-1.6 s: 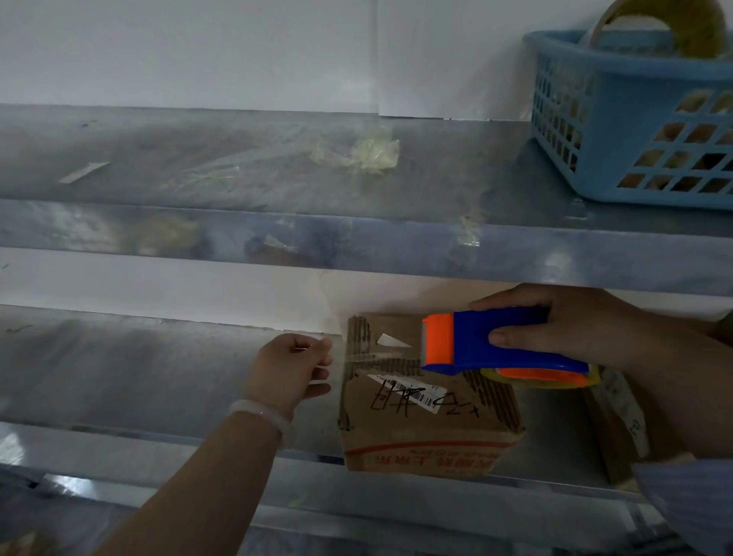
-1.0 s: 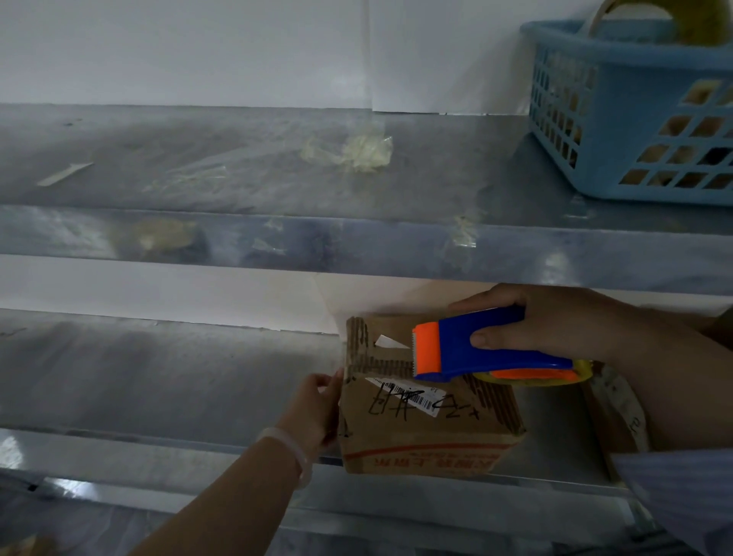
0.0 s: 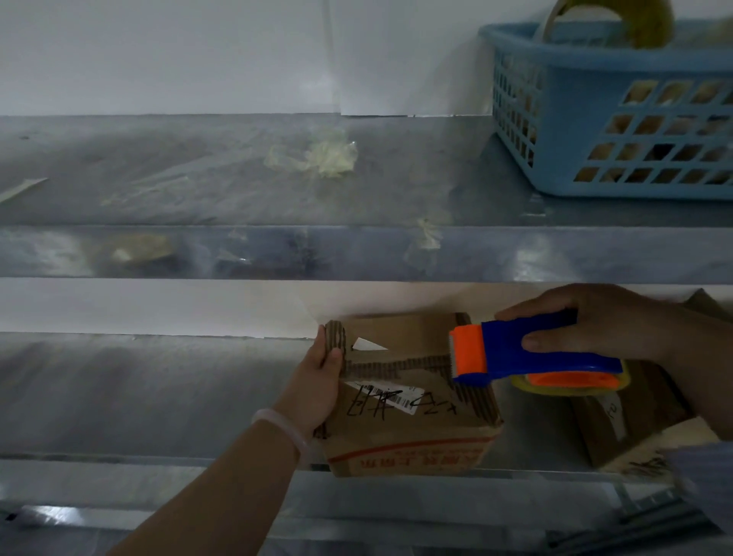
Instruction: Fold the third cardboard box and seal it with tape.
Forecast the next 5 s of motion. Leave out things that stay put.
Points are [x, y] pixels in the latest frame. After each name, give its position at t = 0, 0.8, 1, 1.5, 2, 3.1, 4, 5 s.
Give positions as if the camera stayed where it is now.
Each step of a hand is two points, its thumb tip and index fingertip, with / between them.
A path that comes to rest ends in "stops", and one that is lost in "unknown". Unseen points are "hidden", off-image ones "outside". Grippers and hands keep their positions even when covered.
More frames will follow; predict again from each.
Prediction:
small brown cardboard box with scribbled label: [407, 395] [357, 405] [359, 404] [362, 402] [344, 407] [329, 402] [332, 402] [307, 395]
blue and orange tape dispenser with tape roll: [536, 353] [480, 376] [479, 376] [527, 374] [498, 407] [481, 433] [491, 404] [464, 405]
left hand: [336, 342]/[325, 319] [350, 366]/[333, 306] [379, 400]/[372, 339] [376, 402]/[373, 339] [354, 401]/[360, 341] [407, 417]/[419, 365] [409, 420]/[419, 362] [290, 396]/[308, 333]
right hand: [524, 341]/[491, 306] [459, 361]/[441, 332] [466, 361]/[443, 331] [524, 355]/[497, 321] [490, 394]/[470, 364] [465, 422]/[448, 385] [489, 469]/[480, 426] [394, 366]/[394, 353]

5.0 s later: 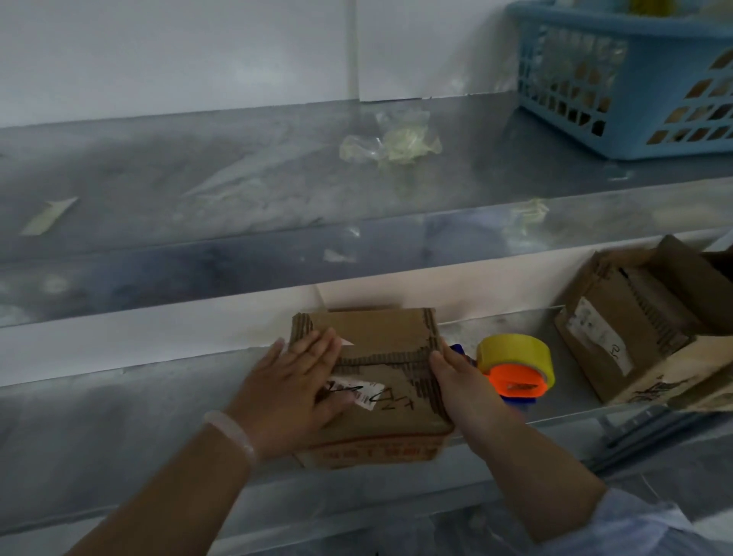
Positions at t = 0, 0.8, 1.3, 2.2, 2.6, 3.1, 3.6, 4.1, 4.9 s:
small brown cardboard box with scribbled label: [371, 387] [368, 388] [362, 387] [362, 388] [362, 389] [357, 392] [363, 391] [365, 418] [377, 380]
left hand: [351, 393]/[343, 329] [317, 344]/[314, 326] [357, 398]/[338, 314] [338, 388]/[354, 348] [306, 372]/[319, 359] [328, 394]/[345, 358] [293, 392]/[296, 345] [323, 466]/[320, 395] [459, 413]/[454, 395]
right hand: [430, 347]/[422, 335] [397, 351]/[405, 335] [386, 353]/[387, 316] [391, 371]/[383, 363] [419, 377]/[412, 360] [379, 394]/[379, 361] [417, 371]/[421, 326] [424, 391]/[443, 348] [520, 365]/[514, 345]

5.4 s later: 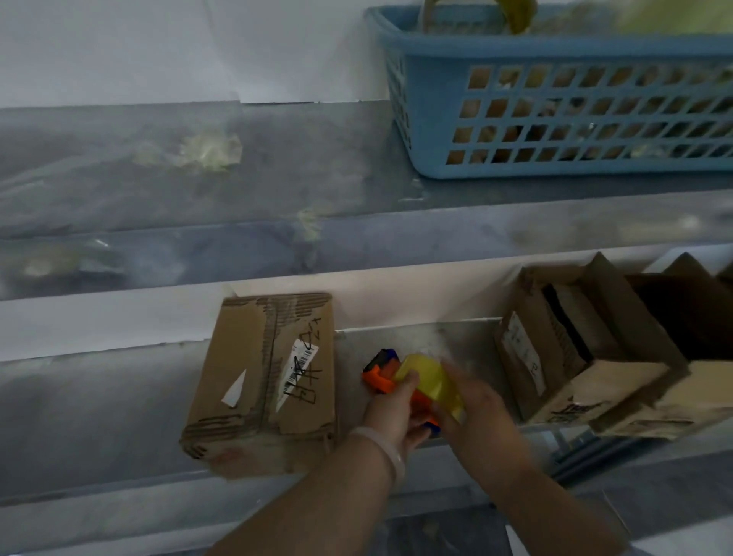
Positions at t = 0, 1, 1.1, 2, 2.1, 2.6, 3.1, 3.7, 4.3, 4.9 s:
blue and orange tape dispenser with tape roll: [415, 387] [447, 412] [438, 418] [373, 452] [374, 453] [374, 456] [368, 436] [357, 435] [403, 427] [374, 421]
left hand: [420, 373]/[424, 383] [385, 433]/[411, 414] [355, 413]/[370, 389] [303, 415]/[324, 411] [306, 417]/[326, 414] [305, 410]/[323, 408] [305, 401]/[323, 396] [302, 398]/[311, 397] [161, 400]/[170, 409] [182, 414]/[186, 437]
right hand: [431, 401]/[441, 357] [497, 392]/[434, 370] [468, 376]/[435, 344] [398, 457]/[374, 395] [398, 460]/[374, 397] [399, 460]/[374, 399] [389, 445]/[359, 391] [372, 441]/[341, 397] [427, 434]/[396, 374] [386, 423]/[360, 384]

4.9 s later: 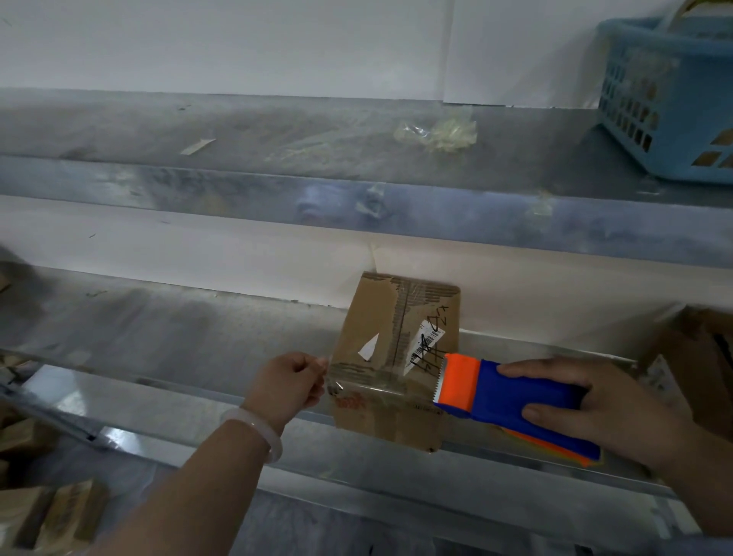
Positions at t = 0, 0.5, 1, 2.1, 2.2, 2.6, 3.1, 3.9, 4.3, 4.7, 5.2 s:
blue and orange tape dispenser with tape roll: [518, 406] [516, 405] [522, 408] [572, 431] [562, 432] [549, 414] [545, 386] [531, 398] stops
left hand: [321, 358]/[323, 377] [320, 360]/[327, 369] [408, 394]/[413, 374] [410, 393]/[414, 376] [410, 392]/[414, 376] [411, 391]/[414, 374] [412, 392]/[415, 372] [412, 392]/[418, 368] [390, 390]/[401, 372] [356, 382]/[374, 341] [389, 363]/[346, 311]
right hand: [526, 414]/[503, 370] [525, 415]/[504, 370] [535, 415]/[508, 375] [530, 417]/[504, 387] [520, 417]/[494, 384] [536, 392]/[522, 359] [552, 438]/[528, 393] [439, 379]/[437, 352] [417, 388]/[417, 368] [437, 398]/[431, 362] [395, 368]/[442, 344]

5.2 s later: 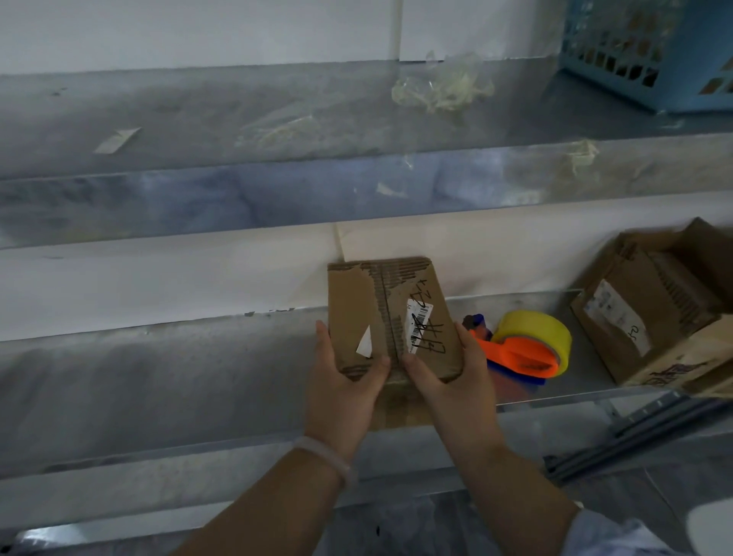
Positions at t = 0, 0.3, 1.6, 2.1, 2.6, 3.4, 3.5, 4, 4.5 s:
small brown cardboard box with scribbled label: [392, 344] [392, 344] [364, 373] [370, 373] [395, 346] stops
blue and orange tape dispenser with tape roll: [520, 347] [520, 347] [520, 347] [520, 347] [520, 347] [527, 346] [528, 349] [588, 352] [592, 321]
left hand: [392, 355]/[328, 311] [360, 351]/[332, 317] [302, 349]/[281, 329] [331, 374]/[311, 339] [377, 382]/[354, 340] [530, 344]/[533, 350] [534, 341]/[532, 352] [587, 355]/[581, 355] [527, 348]/[561, 343]
right hand: [402, 358]/[443, 321] [440, 349]/[449, 320] [407, 369]/[414, 327] [417, 377]/[459, 326] [442, 378]/[449, 327] [544, 368]/[545, 332] [546, 377]/[548, 335] [613, 351]/[562, 353] [657, 306]/[580, 300]

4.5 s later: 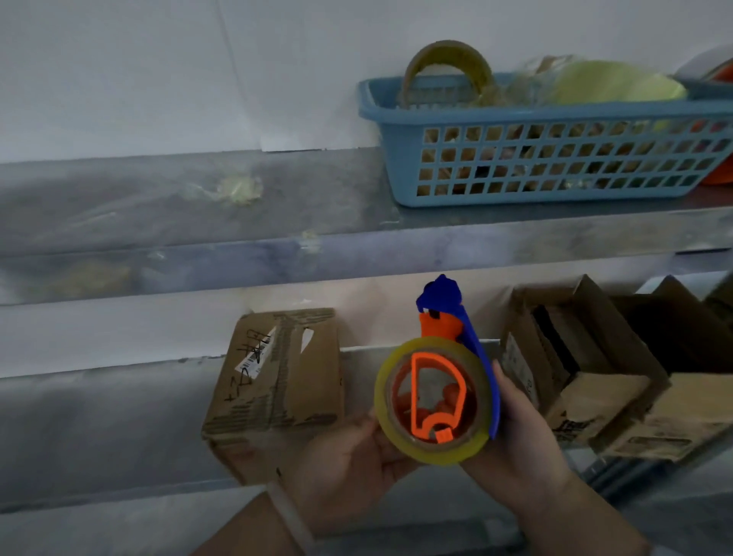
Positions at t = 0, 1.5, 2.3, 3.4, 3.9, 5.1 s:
blue and orange tape dispenser with tape roll: [439, 378] [413, 418] [395, 417] [423, 420] [415, 420] [393, 399]
left hand: [379, 403]/[418, 399] [169, 417]/[172, 427] [187, 403]/[189, 388] [308, 429]/[315, 413] stops
right hand: [483, 366]/[433, 357] [427, 431]/[398, 384] [405, 427]/[383, 388] [408, 423]/[384, 391] [402, 409]/[389, 378] [342, 400]/[331, 397]

